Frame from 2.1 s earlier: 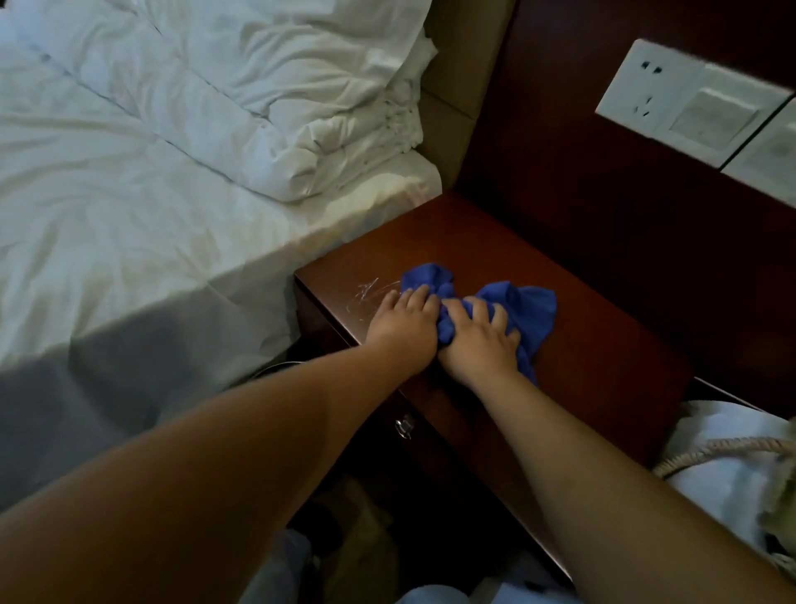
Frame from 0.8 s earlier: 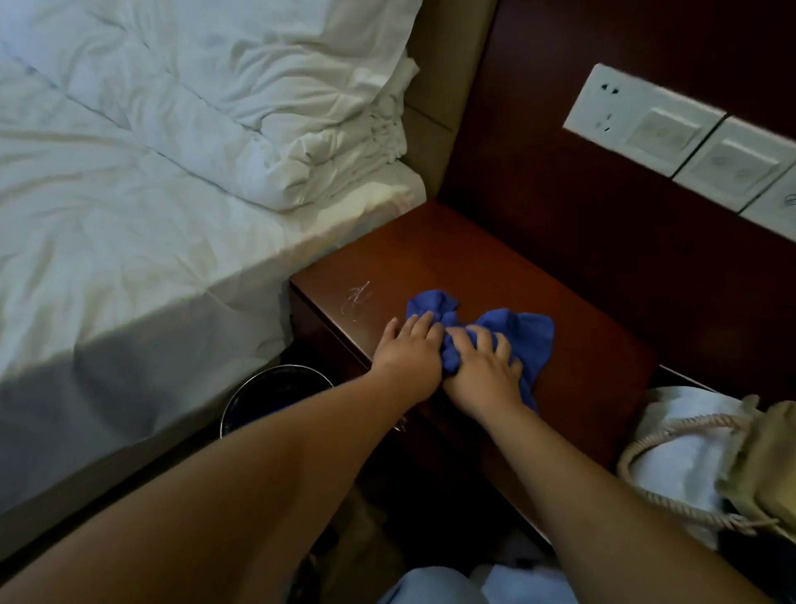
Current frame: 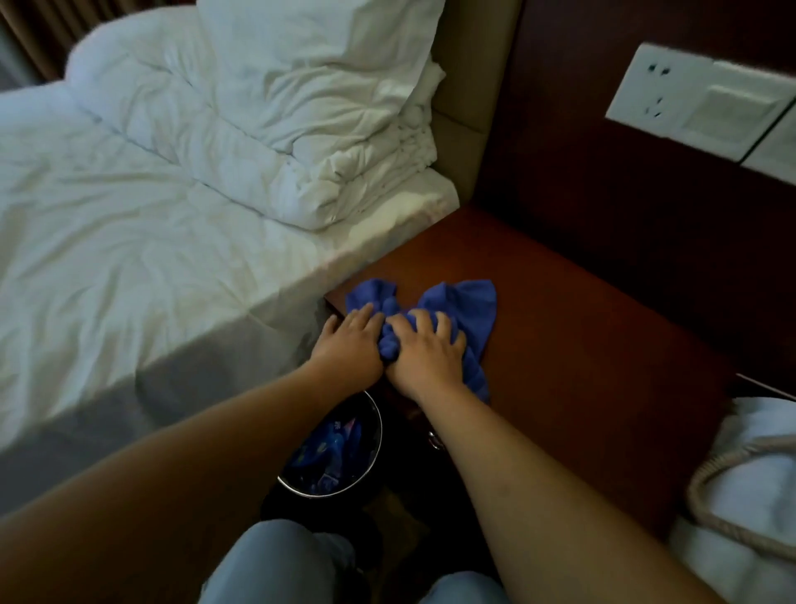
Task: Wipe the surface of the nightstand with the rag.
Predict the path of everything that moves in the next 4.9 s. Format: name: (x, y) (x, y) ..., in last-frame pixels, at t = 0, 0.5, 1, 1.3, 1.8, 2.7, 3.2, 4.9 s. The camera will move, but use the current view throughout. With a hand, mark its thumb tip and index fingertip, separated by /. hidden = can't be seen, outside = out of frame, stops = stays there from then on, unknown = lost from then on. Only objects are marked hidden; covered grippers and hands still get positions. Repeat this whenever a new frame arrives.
blue rag: (429, 321) (569, 443) (515, 349) (444, 289) (419, 345) (358, 290) (409, 363) (398, 393)
left hand: (379, 351)/(380, 311) (500, 474)/(502, 411) (462, 371)/(465, 333) (400, 310)/(402, 281) (375, 396)/(368, 354) (329, 326)/(342, 323) (379, 397)/(384, 388) (377, 377)/(397, 384)
right hand: (394, 356)/(391, 318) (519, 503)/(520, 438) (471, 385)/(478, 342) (410, 320)/(413, 287) (393, 401)/(370, 355) (337, 333)/(319, 308) (406, 441)/(382, 379) (393, 439)/(380, 403)

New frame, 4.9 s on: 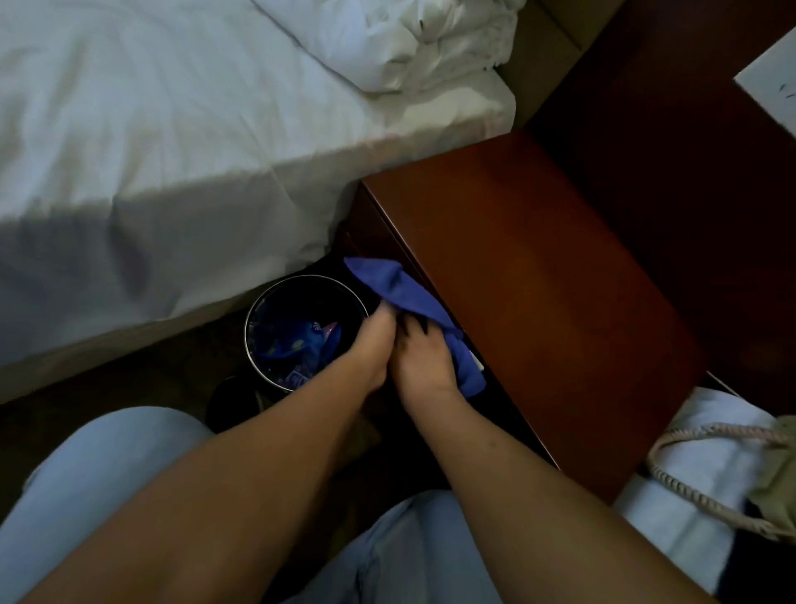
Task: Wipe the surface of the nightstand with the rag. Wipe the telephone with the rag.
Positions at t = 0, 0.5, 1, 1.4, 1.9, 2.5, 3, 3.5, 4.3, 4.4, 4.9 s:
blue rag: (417, 311) (448, 397) (506, 404) (463, 391) (530, 476) (646, 582) outside outside outside outside outside
beige corded telephone: (777, 479) (777, 479) (777, 479) (777, 479) (777, 479) (777, 479) (777, 479) (777, 479) (777, 479) outside outside
left hand: (402, 290)/(416, 303) (464, 390)/(452, 400) (491, 400)/(516, 406) (463, 387)/(471, 387) (514, 458)/(535, 473) (673, 465)/(706, 518) outside outside outside outside/(786, 493) outside
right hand: (402, 356)/(392, 317) (441, 432)/(430, 410) (495, 461)/(478, 415) (453, 449)/(460, 435) (525, 520)/(537, 510) (646, 554)/(637, 488) unknown

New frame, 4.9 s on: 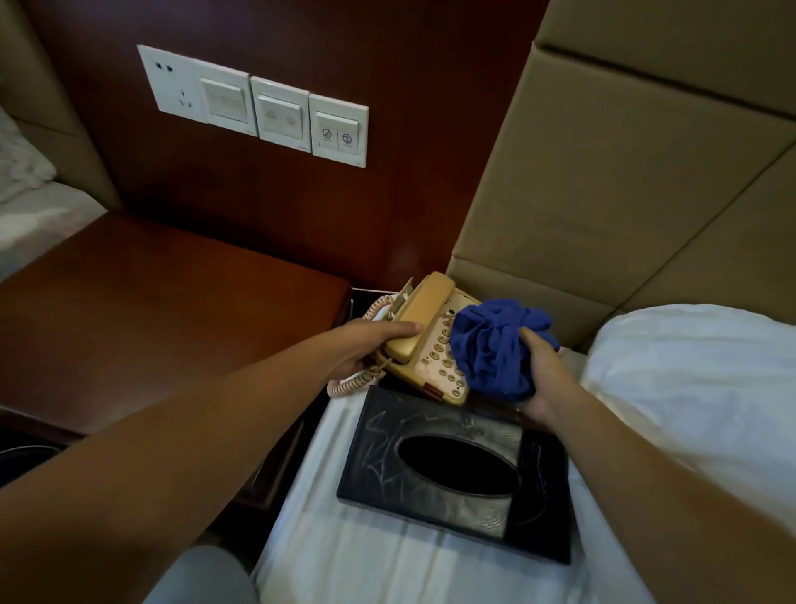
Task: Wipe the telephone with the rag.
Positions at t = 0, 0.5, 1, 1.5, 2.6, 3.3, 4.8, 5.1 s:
blue rag: (498, 349) (499, 315) (273, 340) (192, 305) (127, 319) (191, 282) (90, 363) (132, 323)
beige corded telephone: (433, 339) (409, 303) (165, 370) (165, 367) (159, 379) (176, 361) (152, 354) (135, 370)
left hand: (423, 330)/(407, 341) (412, 299)/(364, 290) (133, 397)/(73, 335) (145, 384)/(108, 334) (136, 379)/(110, 335) (148, 380)/(118, 324) (109, 385)/(65, 369) (112, 381)/(51, 370)
right hand: (508, 325)/(496, 330) (505, 282)/(506, 284) (249, 321)/(312, 271) (171, 319)/(181, 227) (126, 324)/(104, 270) (195, 291)/(188, 240) (112, 373)/(92, 338) (139, 323)/(136, 296)

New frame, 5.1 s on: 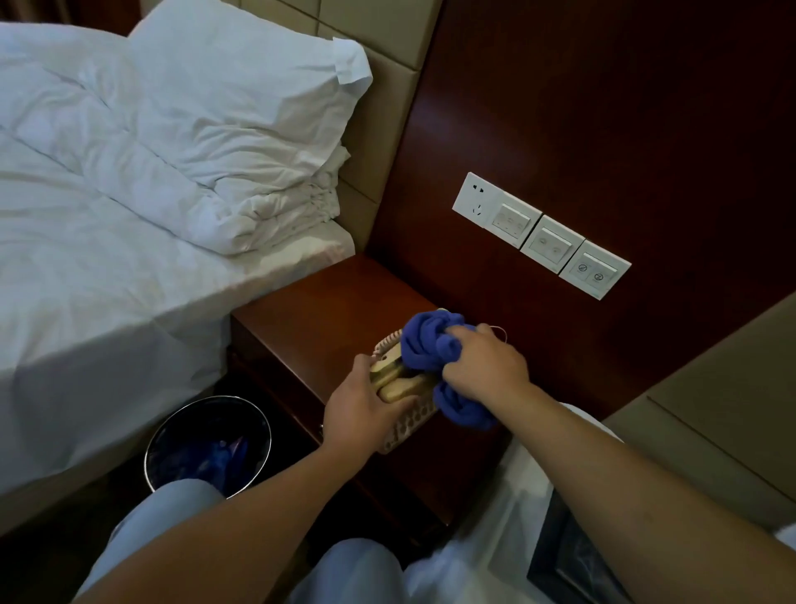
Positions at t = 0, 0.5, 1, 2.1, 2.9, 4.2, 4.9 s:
blue rag: (442, 361) (421, 364) (412, 393) (412, 370) (393, 387) (394, 409) (451, 389)
beige corded telephone: (404, 390) (406, 399) (378, 379) (375, 375) (378, 370) (393, 367) (388, 380)
left hand: (417, 397)/(383, 372) (422, 392)/(389, 372) (370, 374)/(336, 375) (368, 358)/(356, 368) (370, 348)/(362, 370) (386, 357)/(385, 375) (376, 369)/(370, 384)
right hand: (452, 365)/(447, 344) (430, 374)/(411, 339) (429, 402)/(405, 372) (419, 372)/(404, 351) (405, 407)/(389, 380) (390, 454)/(378, 412) (446, 388)/(441, 373)

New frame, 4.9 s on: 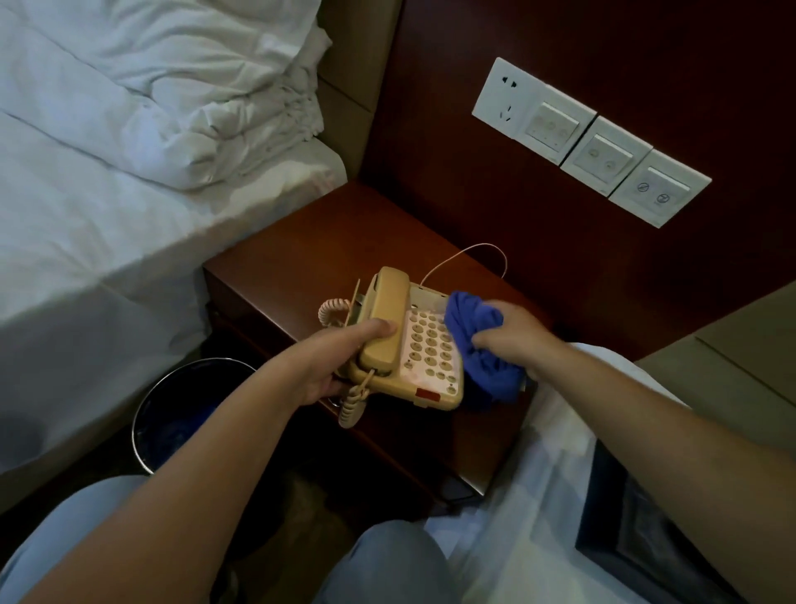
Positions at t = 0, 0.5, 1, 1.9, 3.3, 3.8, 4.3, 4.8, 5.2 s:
blue rag: (481, 346) (476, 401) (551, 325) hidden (483, 382) (447, 347) (428, 304) (426, 297) (425, 294)
beige corded telephone: (408, 341) (404, 341) (439, 363) (432, 314) (387, 308) (368, 286) (370, 214) (360, 210) (360, 211)
left hand: (395, 331)/(385, 345) (397, 338)/(383, 337) (412, 389)/(400, 334) (388, 329)/(405, 342) (365, 309)/(366, 314) (347, 287)/(343, 291) (355, 191)/(348, 210) (341, 186)/(327, 201) (337, 188)/(320, 184)
right hand: (475, 345)/(470, 327) (466, 389)/(458, 375) (548, 318)/(539, 308) unknown

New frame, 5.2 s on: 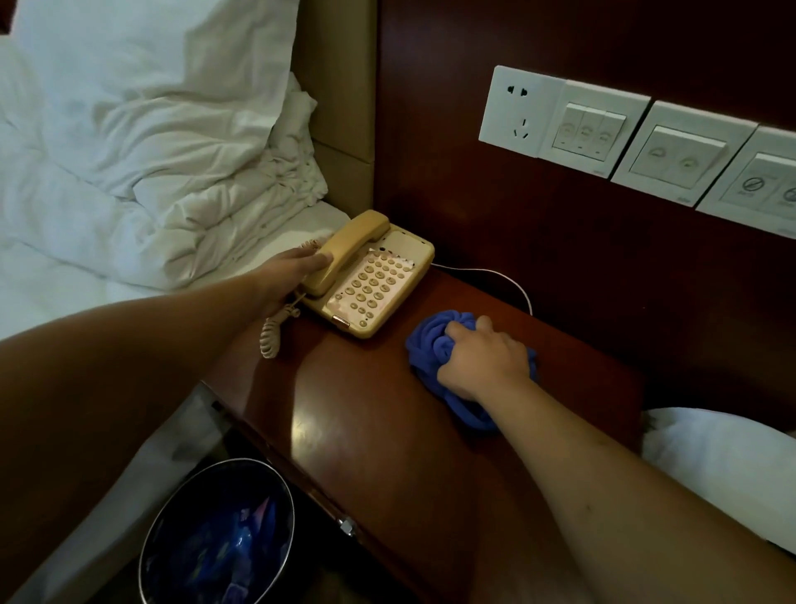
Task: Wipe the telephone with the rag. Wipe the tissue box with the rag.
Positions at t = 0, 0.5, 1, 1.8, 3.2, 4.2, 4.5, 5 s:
blue rag: (455, 367) (455, 370) (529, 495) hidden outside (429, 512) (431, 475) (432, 493)
black tissue box: outside outside outside outside (510, 498) (511, 516) (509, 513) (514, 506)
left hand: (334, 255)/(321, 251) (330, 264)/(308, 250) (381, 463)/(369, 387) outside outside/(500, 571) outside/(385, 454) outside/(396, 445) outside/(401, 458)
right hand: (444, 364)/(453, 332) (446, 373)/(455, 334) (538, 500)/(525, 438) unknown

